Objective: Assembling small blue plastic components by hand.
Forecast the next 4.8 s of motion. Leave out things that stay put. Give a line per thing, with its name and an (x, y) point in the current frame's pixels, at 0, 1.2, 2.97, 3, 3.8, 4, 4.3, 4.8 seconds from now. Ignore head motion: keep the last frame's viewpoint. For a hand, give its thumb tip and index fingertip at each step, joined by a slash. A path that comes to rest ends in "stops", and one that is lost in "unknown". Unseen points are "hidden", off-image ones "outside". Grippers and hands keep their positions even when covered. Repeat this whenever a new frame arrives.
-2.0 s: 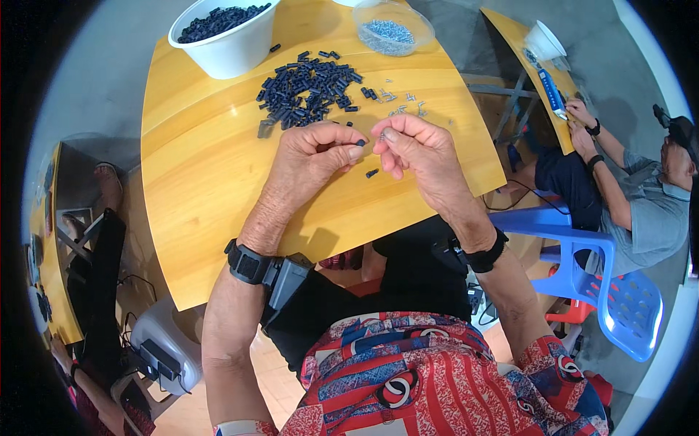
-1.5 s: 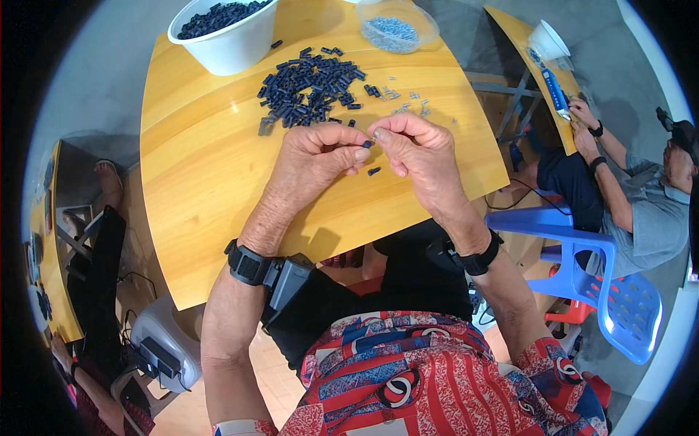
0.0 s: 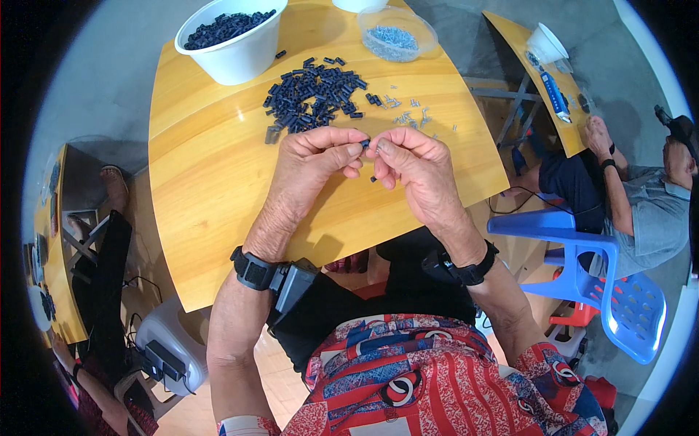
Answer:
left hand: (353, 150)/(360, 142) (363, 153)/(368, 149) (354, 151)/(358, 149) (353, 151)/(357, 149) (361, 155)/(366, 152) (360, 156)/(364, 153) (354, 156)/(359, 156) (348, 142)/(351, 138)
right hand: (381, 146)/(373, 150) (373, 145)/(374, 143) (375, 158)/(367, 152) (372, 159)/(366, 154) (373, 144)/(367, 146) (373, 148)/(368, 150) (367, 152)/(367, 152) (382, 178)/(382, 171)

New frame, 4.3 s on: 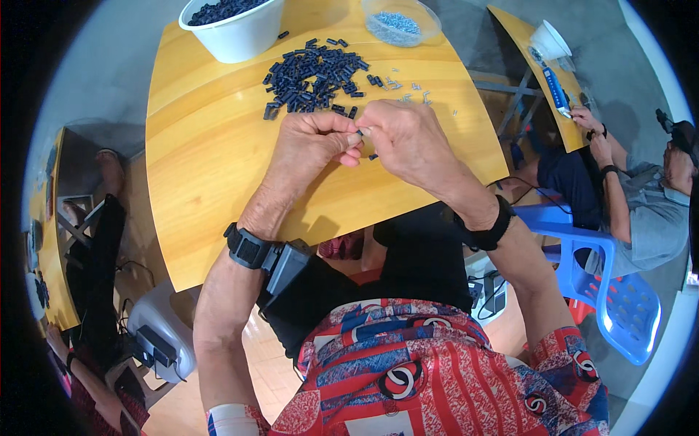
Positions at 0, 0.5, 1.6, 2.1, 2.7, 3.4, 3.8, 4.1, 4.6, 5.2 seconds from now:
small dark blue plastic component: (359, 133) (357, 115) (374, 178) (380, 173) (365, 152) (333, 136) (312, 123) (306, 121) (299, 126) (289, 118)
small dark blue plastic sleeve: (372, 157) (374, 155) (394, 173) (399, 176) (371, 149) (333, 128) (310, 113) hidden hidden hidden
left hand: (353, 134)/(358, 135) (347, 120)/(351, 116) (366, 189)/(370, 177) (372, 183)/(375, 171) (353, 164)/(361, 150) (323, 148)/(329, 136) (300, 135)/(307, 123) (297, 131)/(303, 122) (290, 135)/(297, 126) (282, 128)/(289, 119)
right hand: (367, 129)/(367, 130) (381, 156)/(381, 150) (399, 157)/(386, 158) (400, 159)/(398, 155) (374, 137)/(370, 134) (337, 121)/(332, 116) (314, 111)/(308, 105) (307, 107)/(305, 100) (295, 115)/(295, 111) (297, 105)/(284, 108)

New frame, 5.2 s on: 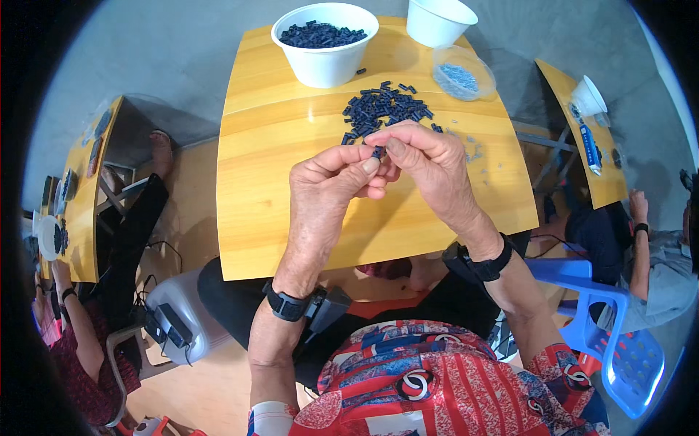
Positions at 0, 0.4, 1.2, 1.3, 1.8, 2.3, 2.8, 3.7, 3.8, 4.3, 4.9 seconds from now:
small dark blue plastic component: (377, 154) (386, 158) (387, 159) (389, 162) (396, 172) (402, 181) (408, 190) (408, 189) (408, 189) (409, 189) hidden
left hand: (369, 160)/(375, 154) (377, 164)/(383, 155) (380, 168)/(384, 164) (381, 170)/(385, 166) (386, 186)/(391, 187) (392, 195)/(401, 204) (403, 195)/(411, 203) (399, 198)/(410, 204) (398, 200)/(410, 207) (400, 194)/(408, 199) (379, 177)/(382, 178)
right hand: (387, 145)/(375, 145) (389, 140)/(376, 144) (397, 153)/(395, 153) (391, 175)/(406, 151) (390, 190)/(411, 182) (401, 204)/(419, 197) (410, 202)/(425, 195) (408, 210)/(419, 201) (408, 213)/(418, 205) (415, 201)/(425, 192) (544, 169)/(543, 157)

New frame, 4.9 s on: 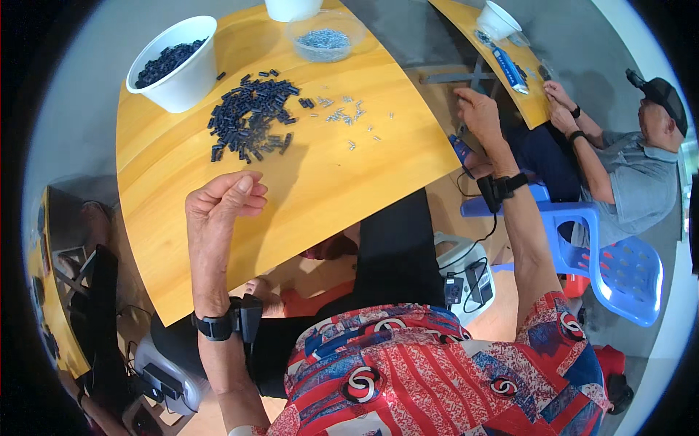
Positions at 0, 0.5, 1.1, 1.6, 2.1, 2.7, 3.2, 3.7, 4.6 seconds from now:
left hand: (246, 180)/(256, 179) (249, 178)/(258, 174) (242, 188)/(248, 187) (232, 186)/(231, 166) (253, 193)/(249, 171) (212, 174)/(236, 159) (287, 197)/(288, 176) (323, 218)/(314, 212) (323, 225)/(318, 234)
right hand: (459, 104)/(455, 93) (414, 92)/(409, 95) (270, 156)/(261, 157) (266, 196)/(234, 177) (267, 220)/(231, 206) (243, 224)/(214, 206) (311, 78)/(218, 119) (312, 84)/(234, 101) (330, 109)/(265, 99)

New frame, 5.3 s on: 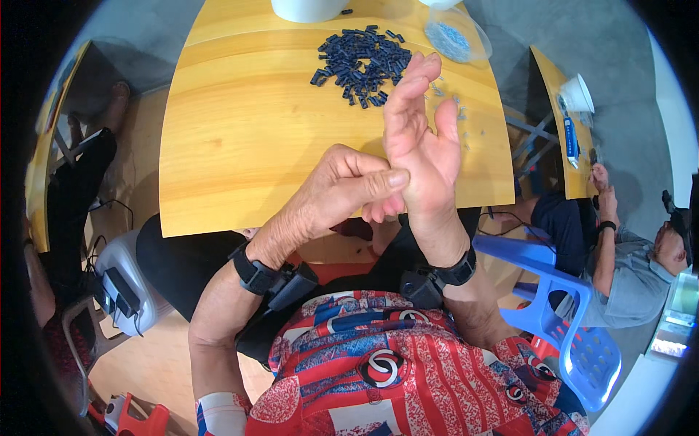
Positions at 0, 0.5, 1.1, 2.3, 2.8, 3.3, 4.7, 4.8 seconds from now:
left hand: (407, 177)/(394, 207) (403, 167)/(390, 196) (407, 188)/(390, 205) (406, 184)/(392, 209) (416, 214)/(396, 210) (416, 232)/(412, 227) (361, 141)/(361, 133) (358, 143)/(360, 134)
right hand: (452, 100)/(425, 61) (446, 96)/(429, 59) (461, 87)/(414, 49) (453, 96)/(401, 77) (413, 117)/(368, 119) (422, 124)/(399, 123) (380, 147)/(386, 136) (382, 142)/(388, 133)

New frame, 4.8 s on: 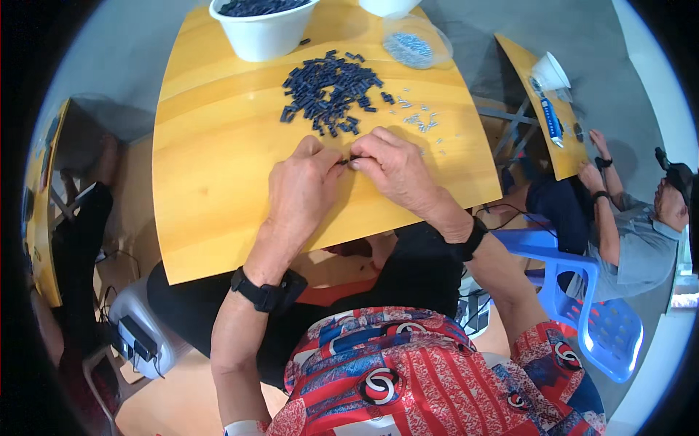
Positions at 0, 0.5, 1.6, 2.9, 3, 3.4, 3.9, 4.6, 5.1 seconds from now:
small dark blue plastic component: (343, 162) (330, 167) (328, 170) (354, 178) (354, 178) (352, 174) (354, 173) hidden hidden
tiny silver metal pin: hidden hidden (419, 149) (367, 175) (362, 177) (357, 174) hidden hidden hidden
left hand: (333, 170)/(334, 162) (317, 170)/(319, 168) (317, 178)/(323, 170) (348, 184)/(353, 182) (350, 184)/(355, 181) (349, 180)/(353, 176) (347, 176)/(354, 171) (326, 166)/(330, 154) (340, 164)/(344, 150)
right hand: (356, 165)/(360, 156) (418, 144)/(418, 134) (425, 147)/(425, 147) (373, 178)/(374, 179) (367, 182)/(370, 182) (362, 179)/(363, 172) (362, 178)/(356, 169) (365, 156)/(369, 152) (362, 165)/(363, 161)

